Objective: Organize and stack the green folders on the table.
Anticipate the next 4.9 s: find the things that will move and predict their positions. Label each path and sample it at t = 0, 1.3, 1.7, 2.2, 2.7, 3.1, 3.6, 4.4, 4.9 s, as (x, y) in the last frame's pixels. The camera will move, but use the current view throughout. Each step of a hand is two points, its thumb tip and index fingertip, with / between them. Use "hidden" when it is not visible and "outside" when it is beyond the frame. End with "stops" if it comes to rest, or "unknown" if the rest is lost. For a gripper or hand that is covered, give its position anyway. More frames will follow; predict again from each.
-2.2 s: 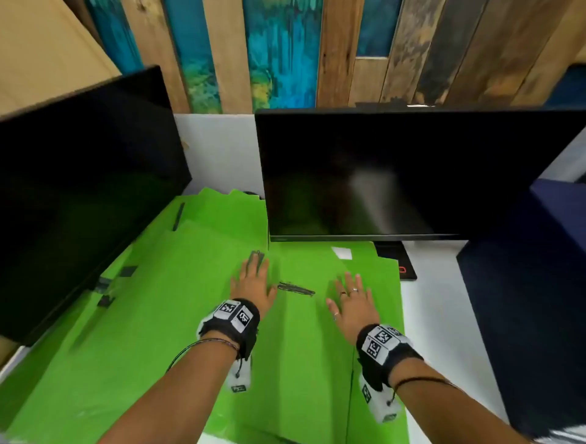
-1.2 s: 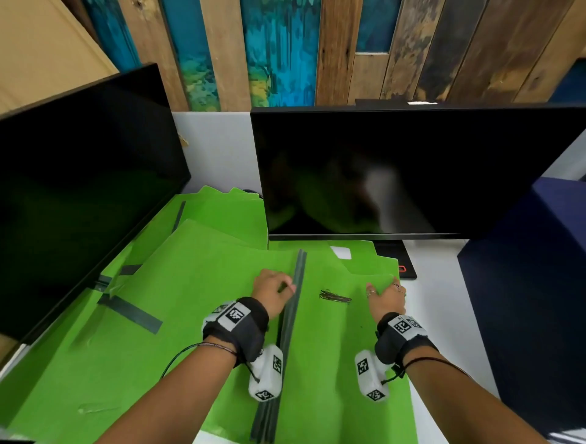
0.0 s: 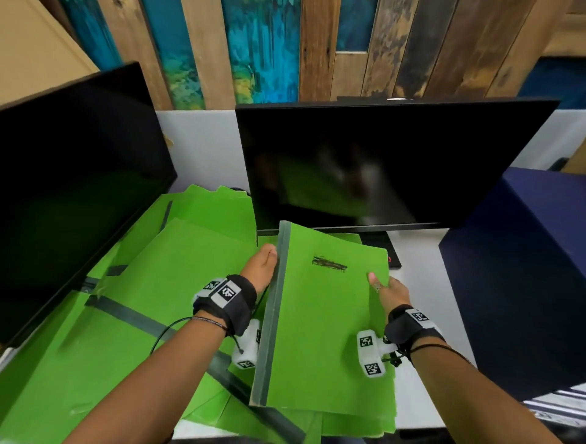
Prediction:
green folder with long black scribble: (325, 325) (314, 327) (303, 324) (311, 332) (335, 343) (309, 314) (283, 301) (330, 325) (352, 233)
plain green folder with grey spine: (197, 298) (219, 302) (224, 301) hidden hidden hidden hidden hidden hidden
plain green folder with grey spine: (212, 215) (212, 215) (212, 215) (212, 215) (212, 215) (221, 244) (214, 290) hidden hidden
left hand: (276, 249)/(283, 259) (169, 286)/(125, 302) (174, 279)/(168, 281) (237, 298)/(240, 286) (191, 283)/(153, 278) (189, 279)/(182, 279) (214, 309)/(212, 301) (290, 289)/(273, 302) (302, 205)/(291, 186)
right hand: (370, 275)/(371, 280) (343, 274)/(367, 272) (327, 264)/(348, 262) (335, 270)/(349, 263) (354, 281)/(373, 277) (352, 268)/(371, 273) (323, 254)/(331, 269) (378, 268)/(383, 284) (422, 187)/(422, 193)

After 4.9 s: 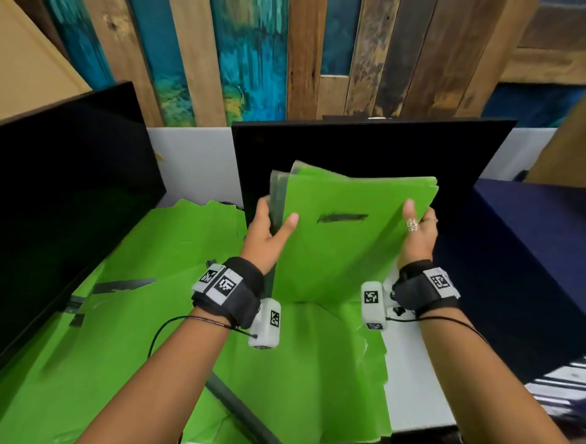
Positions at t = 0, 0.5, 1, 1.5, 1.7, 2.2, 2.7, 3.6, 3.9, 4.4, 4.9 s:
green folder with long black scribble: (343, 240) (341, 261) (382, 316) (402, 321) (398, 317) stops
plain green folder with grey spine: (284, 366) (284, 366) (284, 366) (284, 366) (284, 366) (284, 366) (267, 325) (259, 329) (253, 330) (218, 273) (300, 268)
plain green folder with grey spine: (137, 348) (137, 348) (137, 348) (137, 348) (137, 348) (137, 348) (137, 348) (150, 375) (151, 379) (191, 298) (249, 281)
left hand: (295, 215)/(285, 198) (294, 248)/(269, 201) (329, 293)/(327, 283) (326, 293)/(332, 288) (294, 298)/(301, 283) (213, 310)/(197, 311) (212, 272)/(205, 256) (198, 261)/(193, 269) (169, 236)/(156, 248) (185, 146)/(193, 165) (272, 191)/(257, 184)
right hand: (404, 196)/(404, 203) (382, 254)/(398, 247) (407, 292)/(433, 282) (340, 314)/(360, 292) (329, 305)/(344, 283) (286, 324)/(308, 295) (292, 316)/(318, 298) (291, 300)/(311, 284) (291, 295)/(308, 280) (281, 243)/(291, 232) (337, 256)/(349, 246)

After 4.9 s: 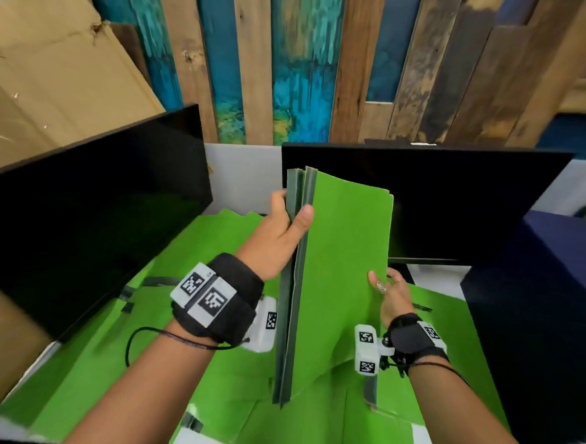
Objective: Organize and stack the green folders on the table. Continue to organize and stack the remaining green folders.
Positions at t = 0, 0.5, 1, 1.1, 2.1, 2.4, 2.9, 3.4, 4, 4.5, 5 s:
plain green folder with grey spine: (339, 279) (394, 329) (415, 350) (417, 352) (433, 353) (433, 353) (433, 353) (433, 353) (433, 353) (433, 353) hidden
green folder with white label: (343, 286) (343, 286) (343, 286) (343, 286) (330, 325) (333, 331) (335, 329) (359, 320) (394, 301) (403, 302) (419, 357)
left hand: (316, 207)/(301, 200) (363, 285)/(348, 275) (372, 320)/(361, 297) (375, 321)/(366, 299) (318, 296)/(297, 261) (316, 306)/(293, 268) (319, 273)/(303, 259) (351, 266)/(355, 262) (427, 207)/(418, 208) (365, 203)/(359, 185) (365, 323)/(359, 302)
right hand: (370, 277)/(383, 268) (428, 324)/(453, 319) (448, 348)/(469, 348) (436, 342)/(458, 338) (360, 329)/(369, 299) (359, 327)/(369, 300) (358, 324)/(369, 301) (361, 318)/(370, 299) (382, 299)/(385, 301) (439, 289)/(440, 270) (460, 346)/(479, 335)

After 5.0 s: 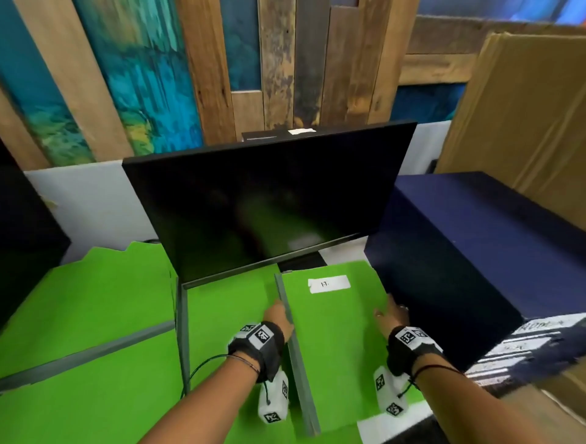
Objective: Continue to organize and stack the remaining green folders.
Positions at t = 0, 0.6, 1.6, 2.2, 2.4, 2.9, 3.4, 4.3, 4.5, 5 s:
green folder with white label: (343, 343) (349, 332) (349, 332) (349, 332) (349, 332) (349, 332) (349, 332) hidden hidden hidden
plain green folder with grey spine: (92, 403) (92, 403) (73, 443) (70, 414) (64, 409) (5, 386) (187, 302) (346, 339) (349, 333) (349, 333)
plain green folder with grey spine: hidden hidden hidden hidden hidden outside outside outside outside (89, 376)
left hand: (290, 325)/(281, 304) (268, 312)/(276, 297) (159, 328)/(162, 324) (120, 308)/(135, 298) (118, 295)/(127, 291) (65, 273)/(71, 263) (98, 229)/(79, 223) (280, 324)/(270, 293) (239, 325)/(239, 303) (130, 365)/(68, 350)
right hand: (375, 311)/(387, 295) (292, 323)/(300, 291) (232, 389)/(227, 333) (178, 331)/(186, 274) (136, 337)/(149, 280) (113, 316)/(137, 301) (261, 233)/(258, 232) (325, 298)/(346, 269) (281, 313)/(287, 285) (233, 380)/(252, 321)

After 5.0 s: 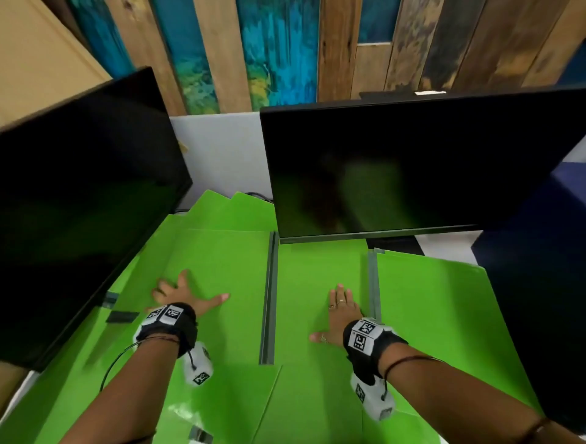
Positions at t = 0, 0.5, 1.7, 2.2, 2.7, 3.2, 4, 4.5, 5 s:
plain green folder with grey spine: (211, 298) (194, 302) (165, 342) (200, 298) outside (301, 347) hidden hidden hidden
plain green folder with grey spine: (320, 302) (311, 304) (299, 328) (313, 285) (292, 353) (368, 310) (460, 345) (464, 362) (464, 362)
plain green folder with grey spine: hidden hidden hidden hidden (191, 337) (191, 337) (191, 337) (205, 340) (182, 325)
green folder with short zigzag scribble: hidden hidden hidden hidden (221, 248) (221, 248) (221, 248) (266, 278) (290, 306)
left hand: (229, 296)/(185, 270) (135, 291)/(129, 285) (91, 341)/(92, 330) (138, 247)/(146, 242) unknown
right hand: (311, 337)/(334, 289) (305, 306)/(325, 285) (352, 259)/(350, 285) (373, 209)/(360, 220) (305, 207)/(296, 217) (407, 220)/(416, 199) (415, 285)/(424, 268) (316, 282)/(316, 281) (316, 291)/(344, 267)

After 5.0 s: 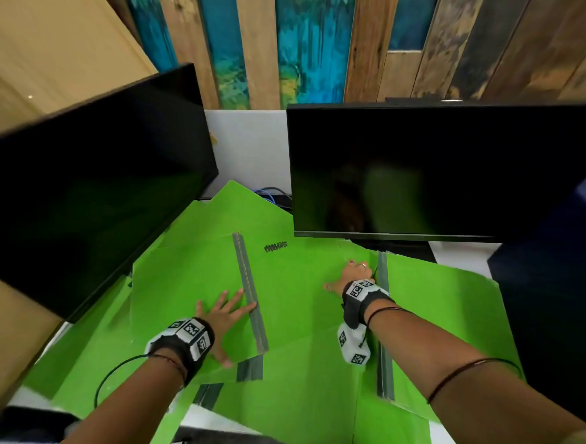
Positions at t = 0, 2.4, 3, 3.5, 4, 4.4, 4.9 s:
plain green folder with grey spine: (197, 302) (199, 296) (241, 241) (292, 297) (313, 297) hidden hidden
green folder with short zigzag scribble: (298, 293) (341, 295) (380, 236) (317, 286) (366, 291) (423, 329) (454, 340)
left hand: (228, 367)/(254, 301) (134, 289)/(151, 301) (177, 244)/(180, 244) unknown
right hand: (324, 285)/(354, 266) (392, 288)/(424, 287) (440, 227)/(431, 224) (321, 236)/(323, 245) (417, 270)/(423, 266) (481, 320)/(494, 334) (368, 293)/(375, 276)

